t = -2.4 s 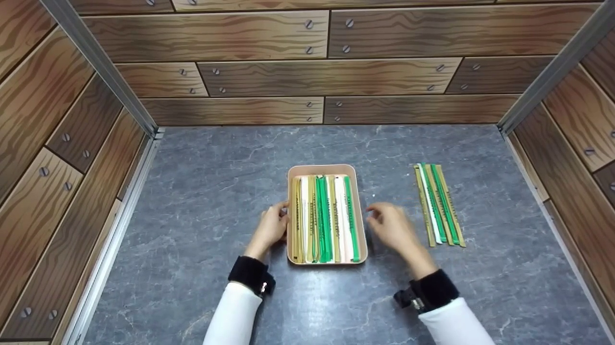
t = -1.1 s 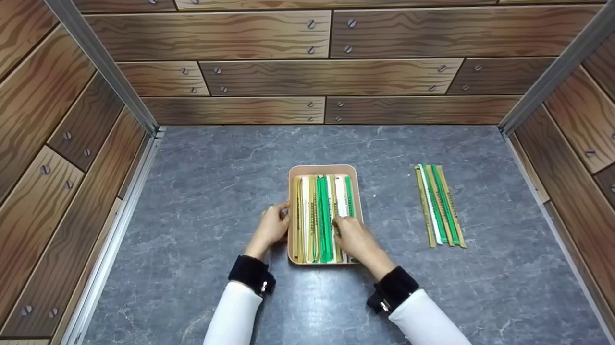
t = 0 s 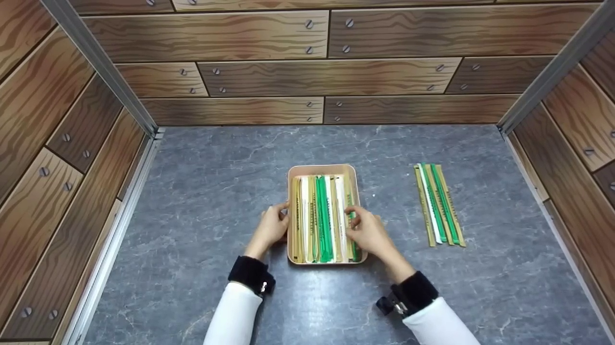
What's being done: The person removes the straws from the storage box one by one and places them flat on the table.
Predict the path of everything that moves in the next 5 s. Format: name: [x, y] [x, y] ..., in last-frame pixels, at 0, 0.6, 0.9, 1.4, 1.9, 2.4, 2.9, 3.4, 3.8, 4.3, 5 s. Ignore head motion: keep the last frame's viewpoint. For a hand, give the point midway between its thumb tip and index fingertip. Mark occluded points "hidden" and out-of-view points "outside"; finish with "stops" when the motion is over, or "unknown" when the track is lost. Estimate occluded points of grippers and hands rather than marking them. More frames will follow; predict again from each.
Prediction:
brown paper-wrapped straw: [350, 212] [407, 203] [435, 200] [457, 201] stops
right hand: [355, 224] [416, 215] [444, 214] [465, 212] [462, 213] [409, 203] [351, 219] [350, 234] [350, 231] [349, 231] [349, 221]

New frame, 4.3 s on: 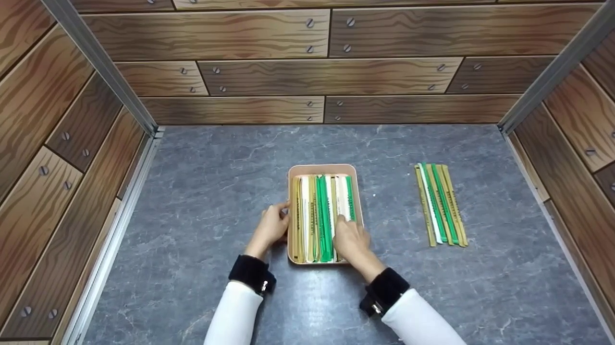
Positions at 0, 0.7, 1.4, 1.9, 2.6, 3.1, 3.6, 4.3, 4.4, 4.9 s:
white paper-wrapped straw: [339, 215] [338, 208] [399, 194] [442, 199] [441, 205] stops
right hand: [349, 231] [350, 221] [414, 212] [452, 213] [445, 211] [377, 216] [350, 234] [356, 233] stops

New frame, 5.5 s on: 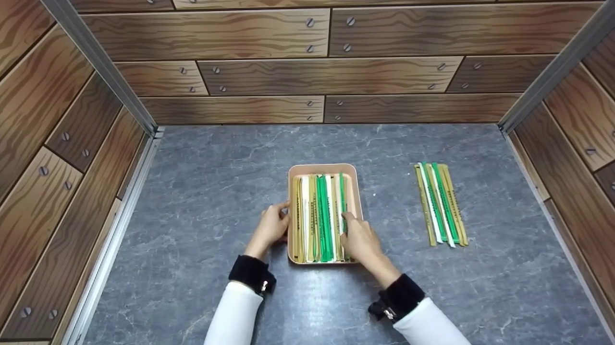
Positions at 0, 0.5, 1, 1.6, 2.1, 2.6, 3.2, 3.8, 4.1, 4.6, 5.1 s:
green paper-wrapped straw: [344, 215] [360, 208] [404, 200] [418, 207] stops
right hand: [353, 227] [375, 221] [414, 215] [427, 217] [425, 214] [367, 219] [345, 235] [354, 233] [353, 233] [351, 229] [357, 221]

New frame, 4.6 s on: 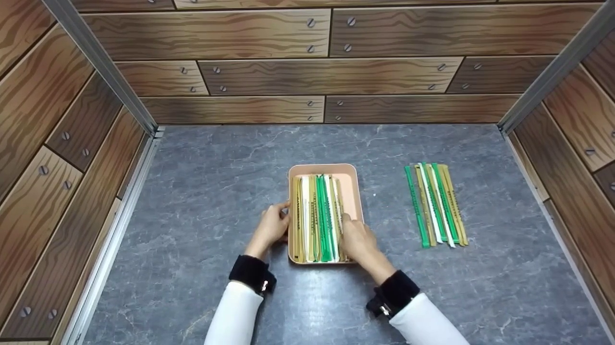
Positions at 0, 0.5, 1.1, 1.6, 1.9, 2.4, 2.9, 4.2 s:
brown paper-wrapped straw: [341, 217] [345, 208] [404, 199] [420, 204] stops
right hand: [352, 229] [357, 221] [414, 212] [428, 212] [429, 212] [411, 210] [377, 212] [367, 203]

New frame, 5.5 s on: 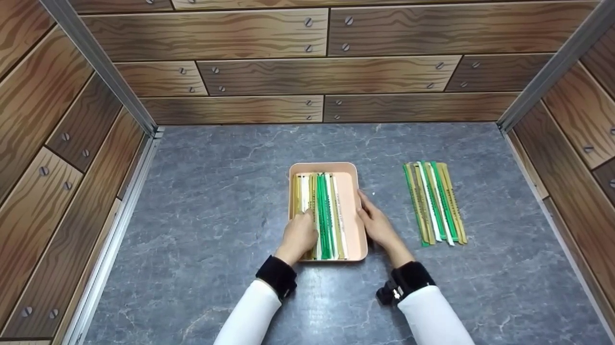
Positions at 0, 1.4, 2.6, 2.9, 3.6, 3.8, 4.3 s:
yellow-brown paper-wrapped straw: [311, 215] [249, 199] [230, 216] stops
left hand: [321, 225] [254, 219] [237, 233] [234, 231] [311, 209] [323, 218] [321, 224]

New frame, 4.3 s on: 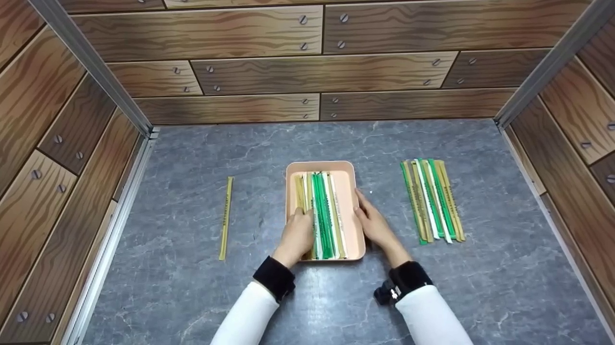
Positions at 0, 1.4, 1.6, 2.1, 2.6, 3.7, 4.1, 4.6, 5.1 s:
yellow-brown paper-wrapped straw: [301, 208] [309, 211] [308, 211] [300, 210] [299, 209] [292, 207] [244, 194] [216, 217] [221, 215]
left hand: [319, 224] [317, 221] [316, 219] [317, 230] [313, 228] [300, 214] [256, 214] [229, 227] [230, 226]

